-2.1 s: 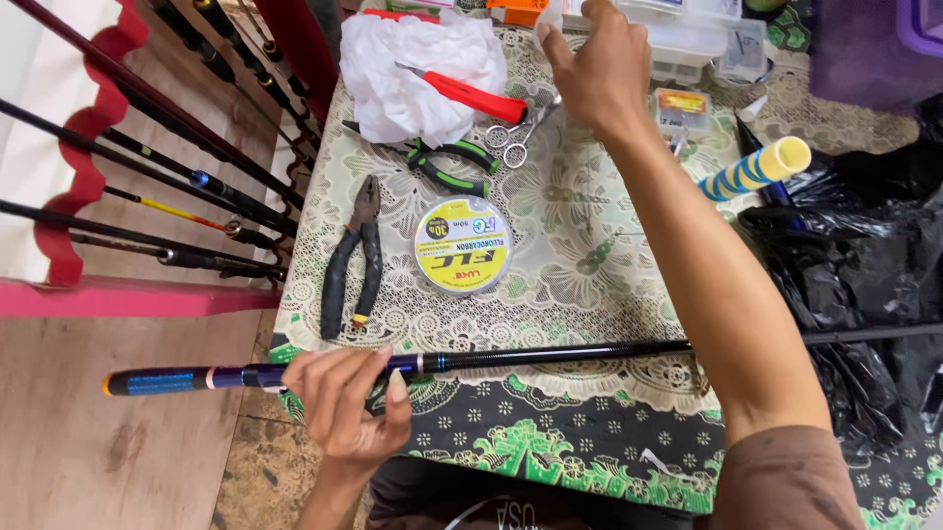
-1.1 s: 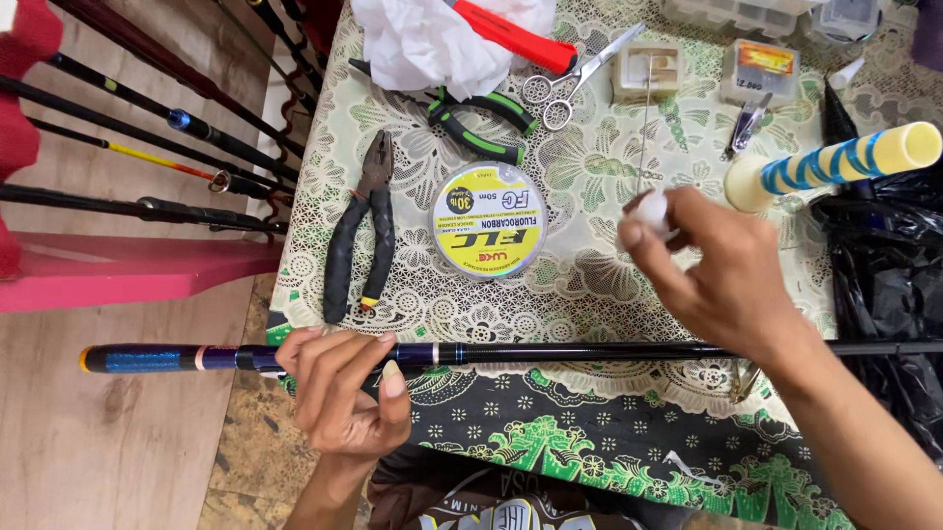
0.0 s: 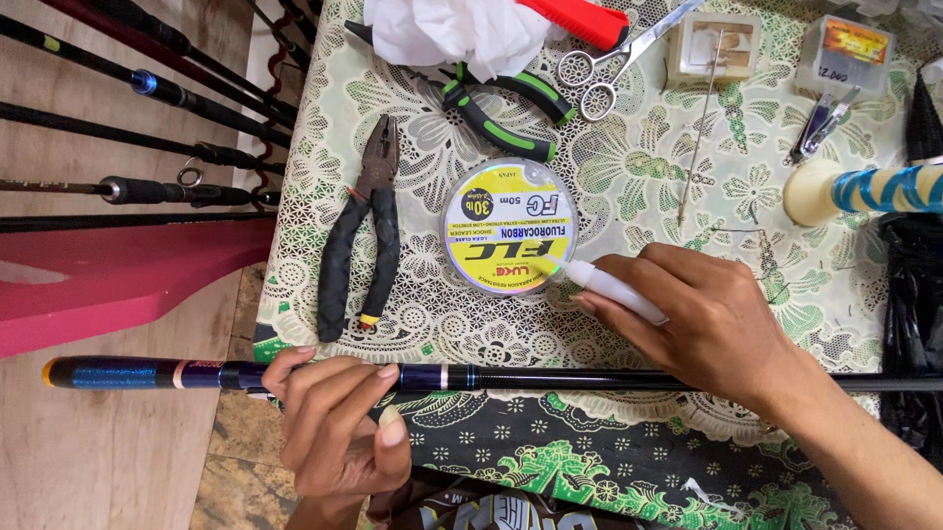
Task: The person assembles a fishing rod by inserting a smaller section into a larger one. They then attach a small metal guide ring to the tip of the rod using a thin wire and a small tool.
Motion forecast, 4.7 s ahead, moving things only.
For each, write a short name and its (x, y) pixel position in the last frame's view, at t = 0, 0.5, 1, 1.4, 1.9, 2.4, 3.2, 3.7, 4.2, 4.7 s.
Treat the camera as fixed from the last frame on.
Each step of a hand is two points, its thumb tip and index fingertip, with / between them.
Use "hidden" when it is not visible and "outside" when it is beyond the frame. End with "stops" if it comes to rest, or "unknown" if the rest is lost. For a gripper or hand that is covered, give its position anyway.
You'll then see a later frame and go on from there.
black and blue telescopic fishing rod: (604, 378) (597, 377) (595, 377) (595, 376) (597, 377) (597, 376) (604, 382) (610, 401) (617, 416) (620, 417)
small white glue bottle: (611, 289) (601, 285) (599, 282) (599, 283) (599, 282) (599, 282) (632, 282) (641, 303) (765, 51) outside
right hand: (589, 304)/(593, 268) (582, 301)/(586, 264) (578, 297)/(584, 261) (578, 298)/(584, 264) (579, 297)/(585, 262) (577, 298)/(585, 261) (615, 301)/(615, 269) (623, 320)/(627, 289) (722, 63)/(726, 82) outside

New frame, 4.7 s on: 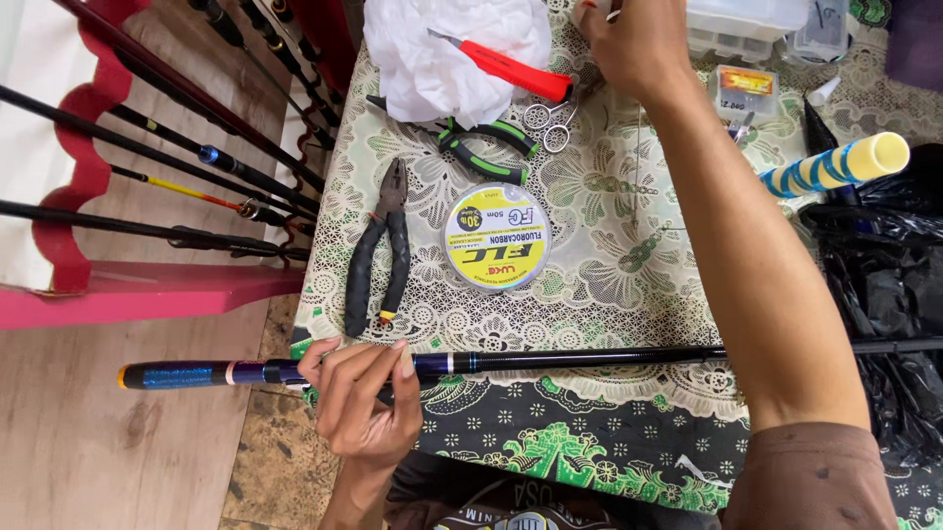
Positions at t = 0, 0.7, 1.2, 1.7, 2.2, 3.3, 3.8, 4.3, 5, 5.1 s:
black and blue telescopic fishing rod: (589, 356) (604, 365) (637, 376) (651, 372) (649, 361) (648, 362) (665, 380) (679, 455) (648, 477) (643, 474)
left hand: (403, 357)/(405, 346) (407, 355)/(406, 353) (438, 385)/(430, 359) (528, 406)/(510, 358) (519, 386)/(510, 360) (515, 402)/(505, 379) (520, 426)/(507, 399) (465, 527)/(465, 481) outside/(467, 515) outside/(465, 510)
right hand: (593, 9)/(593, 10) (601, 39)/(647, 17) (788, 297)/(802, 265) outside/(918, 423) outside outside outside outside (903, 421)/(834, 395) (883, 415)/(830, 398)

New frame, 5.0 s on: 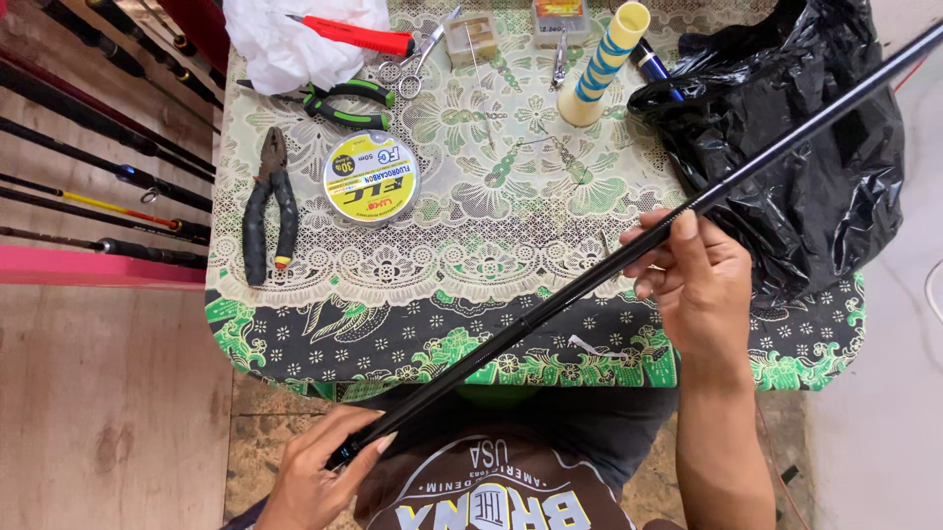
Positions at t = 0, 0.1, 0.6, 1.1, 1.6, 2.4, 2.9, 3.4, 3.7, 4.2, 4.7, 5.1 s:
black and blue telescopic fishing rod: (516, 333) (514, 333) (516, 334) (515, 331) (521, 324) (533, 315) (552, 301) (569, 298) (568, 305) (557, 306) (539, 310) (510, 320)
left hand: (381, 442)/(383, 416) (384, 446)/(385, 417) (398, 441)/(400, 420) (410, 434)/(411, 418) (430, 423)/(421, 406) (396, 377)/(472, 348) (432, 347)/(502, 331) (524, 345)/(525, 326) (535, 347)/(530, 324) (525, 353)/(520, 328) (536, 332)/(529, 310) (532, 319)/(527, 294)
right hand: (683, 218)/(646, 223) (670, 219)/(642, 225) (609, 257)/(606, 230) (603, 256)/(584, 246) (564, 283)/(551, 273) (530, 317)/(522, 308) (517, 336)/(511, 324) (538, 323)/(533, 310) (556, 320)/(550, 284) (822, 68)/(788, 77) (666, 176)/(654, 174) (552, 276)/(540, 265)

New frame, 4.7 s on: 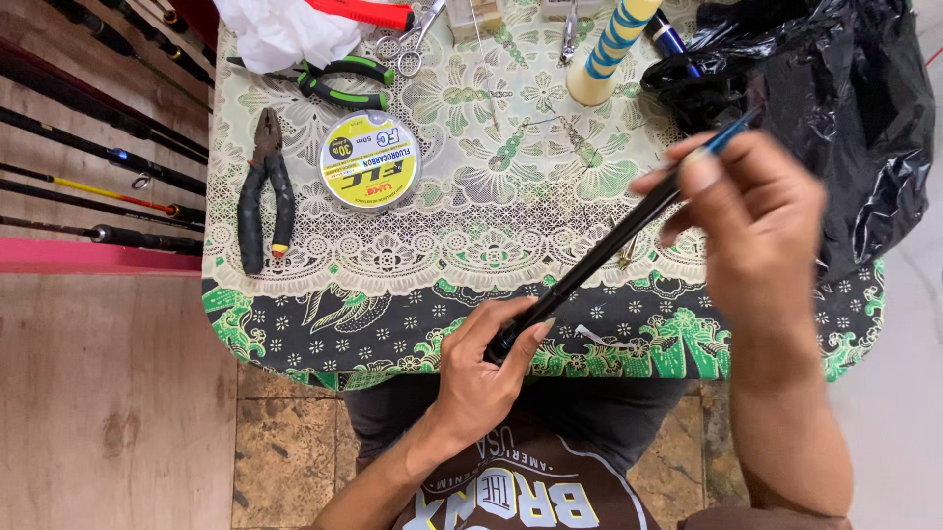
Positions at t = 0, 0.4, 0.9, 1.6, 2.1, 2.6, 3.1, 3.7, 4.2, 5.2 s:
black and blue telescopic fishing rod: (545, 305) (515, 315) (514, 316) (523, 332) (448, 394) (419, 398) (400, 402) (390, 414) (381, 415) (405, 381)
left hand: (542, 327)/(535, 303) (538, 314)/(533, 287) (538, 314)/(530, 286) (477, 338)/(509, 299) (346, 441)/(395, 401) (292, 445)/(344, 437) (303, 432)/(349, 439) (317, 432)/(357, 449) (316, 433)/(351, 449) (439, 371)/(443, 329)
right hand: (685, 163)/(672, 160) (560, 269)/(546, 257) (555, 277)/(542, 277) (602, 264)/(603, 252) (627, 245)/(617, 238) (587, 235)/(576, 224) (515, 267)/(517, 257) (449, 315)/(456, 296) (426, 327)/(447, 310) (458, 325)/(484, 323)

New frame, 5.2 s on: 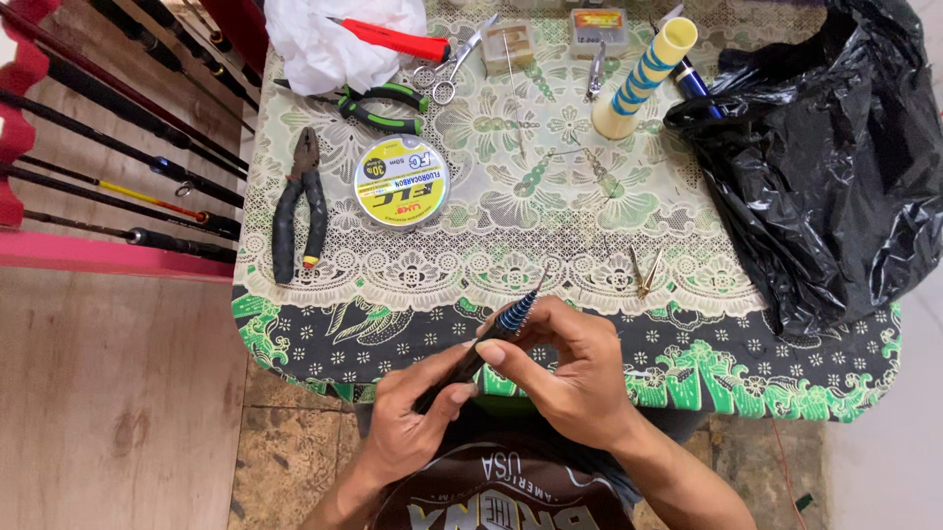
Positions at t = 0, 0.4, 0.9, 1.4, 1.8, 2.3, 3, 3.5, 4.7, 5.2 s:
black and blue telescopic fishing rod: (430, 396) (440, 380) (434, 364) (429, 367) (430, 368) (429, 370) (427, 381) (425, 378) stops
long thin metal needle: (514, 97) (514, 97) (514, 97) (514, 97) (508, 86) (507, 79) (498, 177) (490, 194) (474, 200) (500, 174)
left hand: (462, 389)/(467, 348) (479, 375)/(482, 329) (480, 351)/(482, 328) (484, 361)/(479, 352) (483, 366)/(476, 349) (483, 366)/(476, 349) (483, 377)/(480, 355) stops
right hand: (487, 345)/(510, 344) (514, 381)/(518, 299) (535, 200)/(542, 189) (500, 103)/(519, 99) (497, 91)/(516, 100) (505, 90)/(515, 105) (508, 184)/(506, 191) (498, 197)/(499, 195) (474, 199)/(472, 197) (501, 170)/(499, 175)

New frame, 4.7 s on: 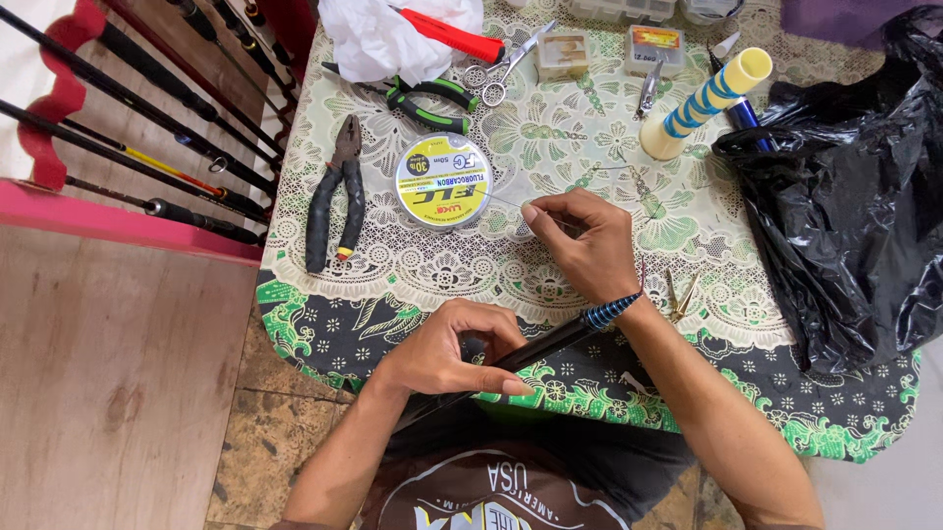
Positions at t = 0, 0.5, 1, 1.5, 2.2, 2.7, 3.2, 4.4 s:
black and blue telescopic fishing rod: (471, 383) (473, 383) (469, 383) (471, 381) (501, 408) (530, 390) (521, 377) (519, 356)
long thin metal needle: (523, 208) (554, 184) (570, 102) (564, 100) (566, 108) stops
left hand: (528, 392)/(525, 365) (528, 392)/(527, 366) (522, 390)/(520, 367) (524, 389)/(521, 367) (549, 422)/(518, 387) (547, 407)/(536, 384) (534, 392)/(529, 375) (550, 372)/(531, 350)
right hand: (527, 208)/(526, 205) (560, 182)/(557, 186) (562, 103)/(566, 123) (566, 100)/(577, 113) (678, 189)/(678, 205) (685, 199)/(677, 209) (678, 206)/(673, 214) (690, 187)/(682, 189)

